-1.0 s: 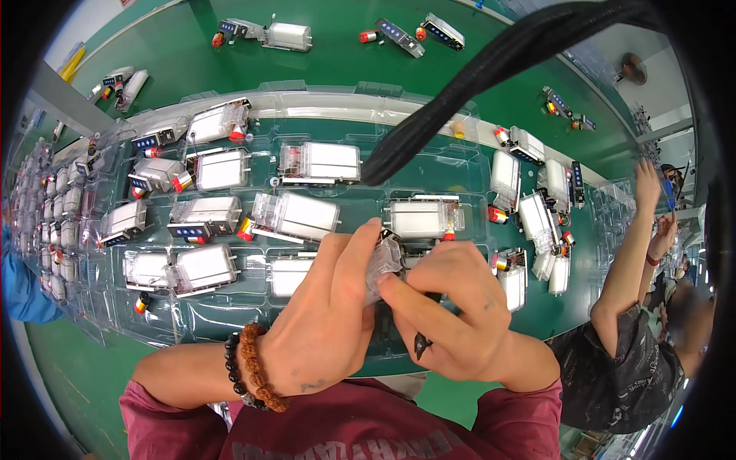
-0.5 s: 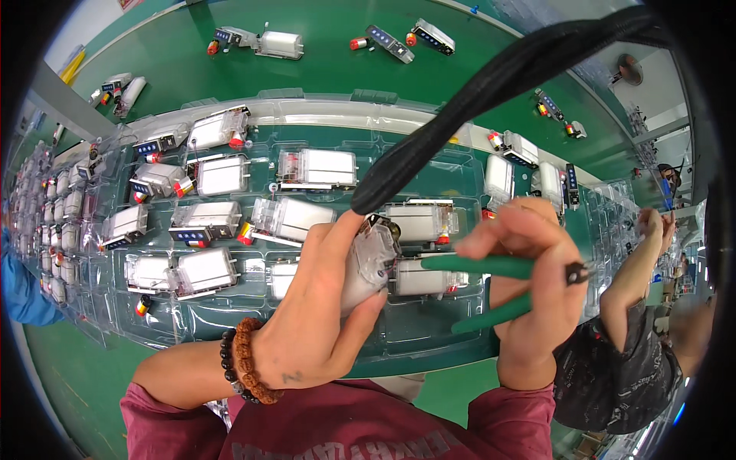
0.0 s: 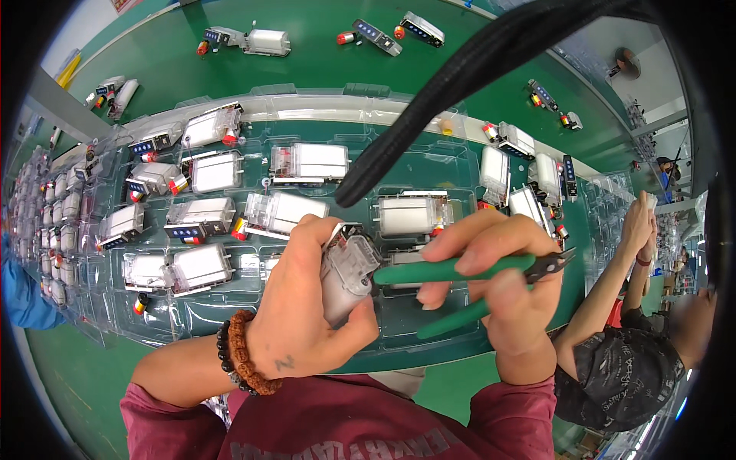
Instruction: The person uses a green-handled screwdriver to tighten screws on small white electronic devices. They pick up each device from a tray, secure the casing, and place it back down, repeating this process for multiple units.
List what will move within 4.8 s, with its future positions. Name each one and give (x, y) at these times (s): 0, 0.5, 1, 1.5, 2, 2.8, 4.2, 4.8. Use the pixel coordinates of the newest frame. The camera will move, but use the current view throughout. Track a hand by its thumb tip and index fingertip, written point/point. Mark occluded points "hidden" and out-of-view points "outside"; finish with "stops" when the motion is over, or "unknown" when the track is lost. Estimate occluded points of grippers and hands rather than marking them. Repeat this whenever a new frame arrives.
green-handled cutting pliers: (489, 279) (463, 305) (462, 319) (466, 315) (464, 313) (478, 299) (453, 310) (444, 322)
left hand: (360, 301)/(343, 227) (363, 306)/(347, 233) (366, 304)/(350, 234) (365, 308)/(350, 238) (365, 308)/(348, 238) (359, 298)/(350, 233) (361, 303)/(349, 241) (360, 297)/(352, 240)
right hand: (509, 266)/(467, 265) (451, 309)/(433, 285) (408, 324)/(405, 300) (425, 324)/(423, 301) (433, 320)/(429, 301) (470, 298)/(447, 291) (431, 317)/(421, 306) (412, 331)/(404, 317)

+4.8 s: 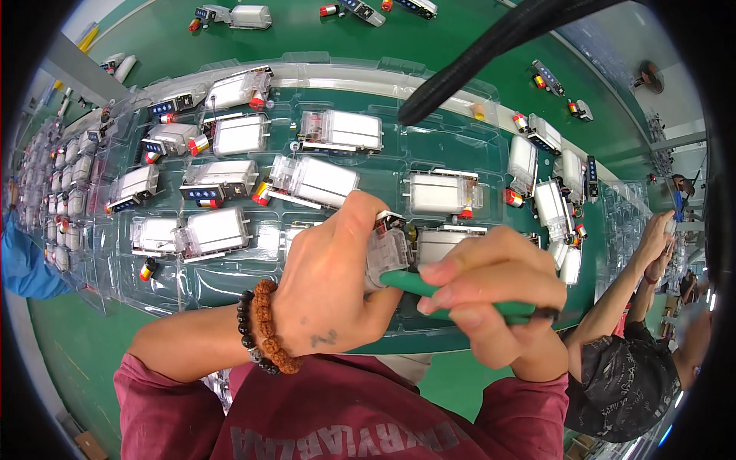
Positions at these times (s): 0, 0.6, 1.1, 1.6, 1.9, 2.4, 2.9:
green-handled cutting pliers: (477, 302) (496, 297) (478, 308) (458, 331) (463, 327) (473, 306) (484, 299)
right hand: (442, 311)/(438, 293) (462, 306)/(461, 286) (442, 325)/(450, 296) (410, 343)/(417, 322) (420, 339)/(425, 322) (437, 319)/(435, 300) (442, 311)/(446, 290)

